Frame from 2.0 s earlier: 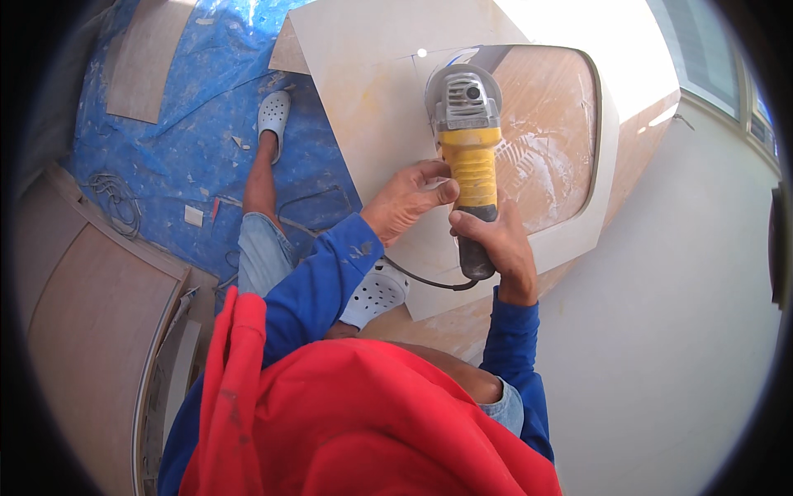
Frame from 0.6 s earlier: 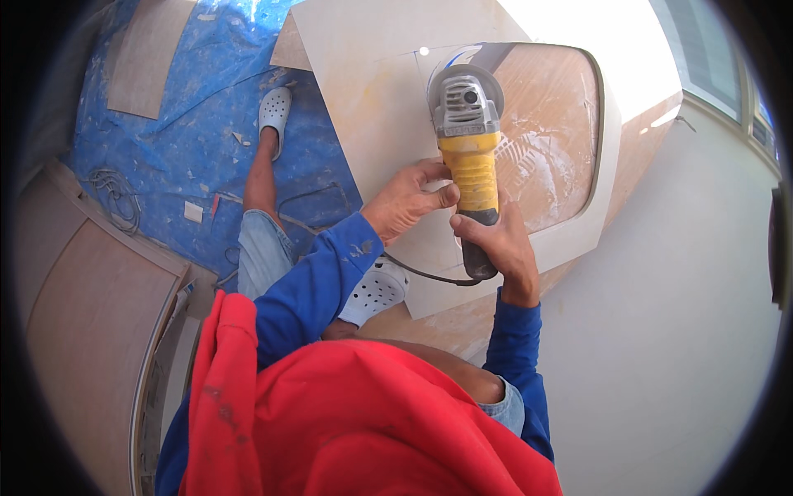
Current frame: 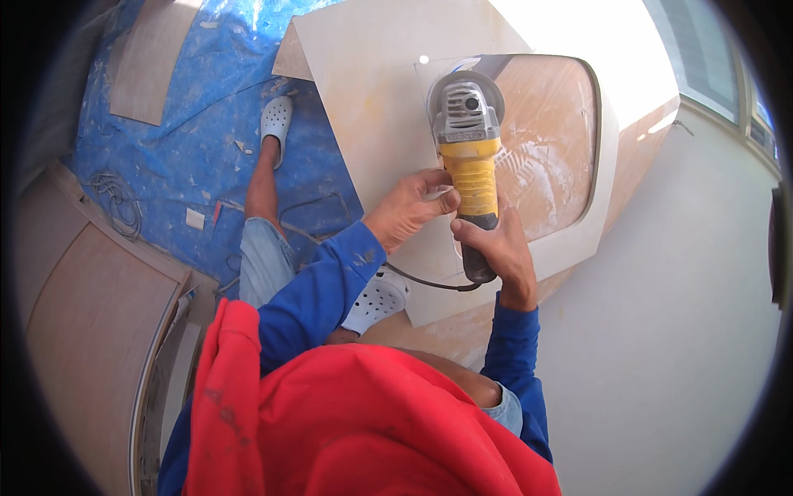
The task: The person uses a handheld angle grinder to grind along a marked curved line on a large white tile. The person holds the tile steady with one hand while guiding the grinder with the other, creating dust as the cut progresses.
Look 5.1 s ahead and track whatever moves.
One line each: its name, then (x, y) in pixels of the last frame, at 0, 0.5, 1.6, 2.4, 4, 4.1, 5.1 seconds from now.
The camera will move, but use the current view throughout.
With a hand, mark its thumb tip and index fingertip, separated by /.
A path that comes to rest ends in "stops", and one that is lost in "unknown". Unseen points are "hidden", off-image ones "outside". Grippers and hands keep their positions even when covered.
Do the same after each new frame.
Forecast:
yellow angle grinder: (472, 175) (476, 170) (482, 168) (480, 168) (488, 162) (488, 162) (498, 154)
left hand: (463, 194)/(468, 180) (467, 187)/(471, 178) (472, 186)/(474, 174) (469, 187)/(470, 176) (475, 182)/(480, 178) (475, 181)/(482, 177) (481, 173)/(486, 171)
right hand: (455, 224)/(464, 191) (461, 219)/(468, 187) (466, 216)/(471, 180) (467, 217)/(473, 180) (474, 212)/(476, 186) (474, 213)/(475, 187) (485, 201)/(478, 188)

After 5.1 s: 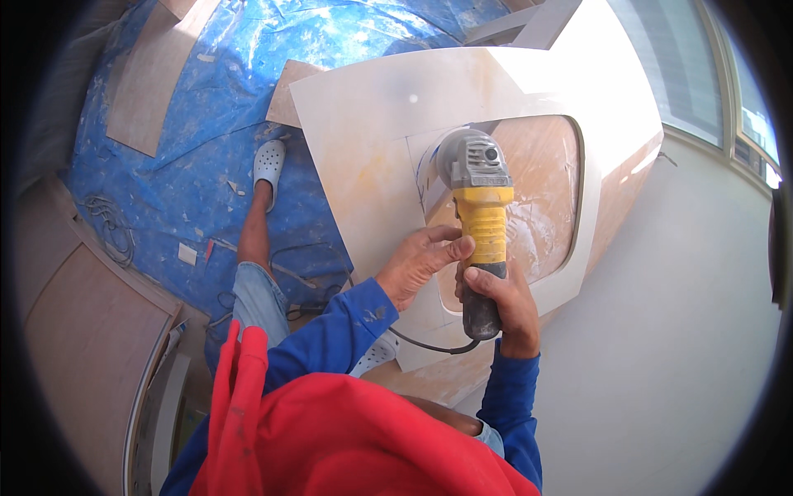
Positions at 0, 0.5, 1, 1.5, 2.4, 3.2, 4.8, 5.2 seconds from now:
right hand: (470, 271)/(464, 254) (468, 270)/(461, 257) (466, 269)/(460, 255) (466, 268)/(459, 255) (467, 268)/(459, 256) (469, 265)/(458, 256) (453, 273)/(450, 262) (461, 265)/(452, 254)

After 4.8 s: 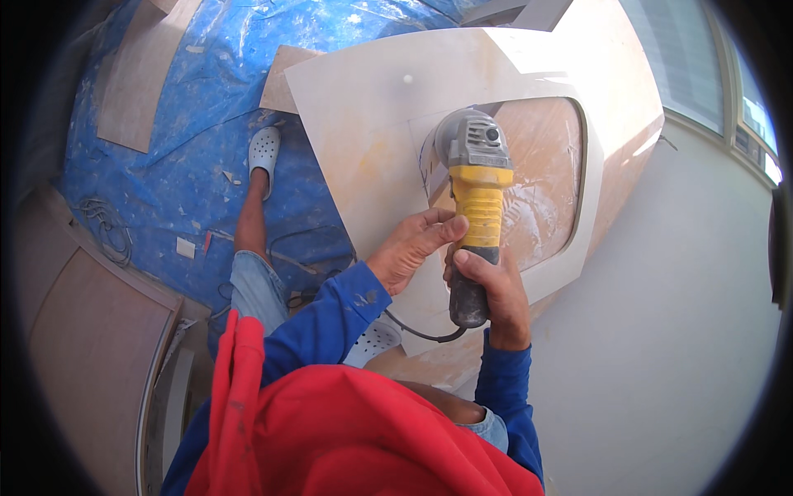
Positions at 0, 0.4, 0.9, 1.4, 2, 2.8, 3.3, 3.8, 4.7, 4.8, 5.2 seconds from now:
right hand: (459, 254)/(454, 242) (467, 246)/(457, 234) (470, 246)/(456, 236) (465, 247)/(455, 233) (461, 248)/(454, 235) (451, 251)/(449, 233) (447, 252)/(452, 229) (447, 256)/(454, 229) (452, 254)/(450, 237) (452, 254)/(450, 237) (442, 257)/(445, 232)

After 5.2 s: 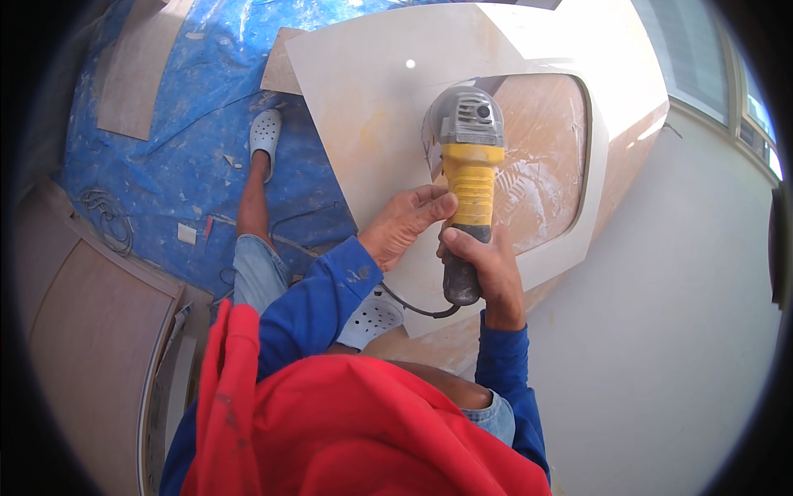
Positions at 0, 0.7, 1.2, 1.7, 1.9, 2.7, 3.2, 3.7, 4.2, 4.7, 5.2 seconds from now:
left hand: (454, 195)/(465, 198) (454, 204)/(464, 198) (453, 203)/(466, 200) (453, 197)/(463, 203) (449, 198)/(460, 201) (451, 209)/(459, 201) (453, 201)/(464, 203) (448, 205)/(460, 203) (451, 212)/(456, 202) stops

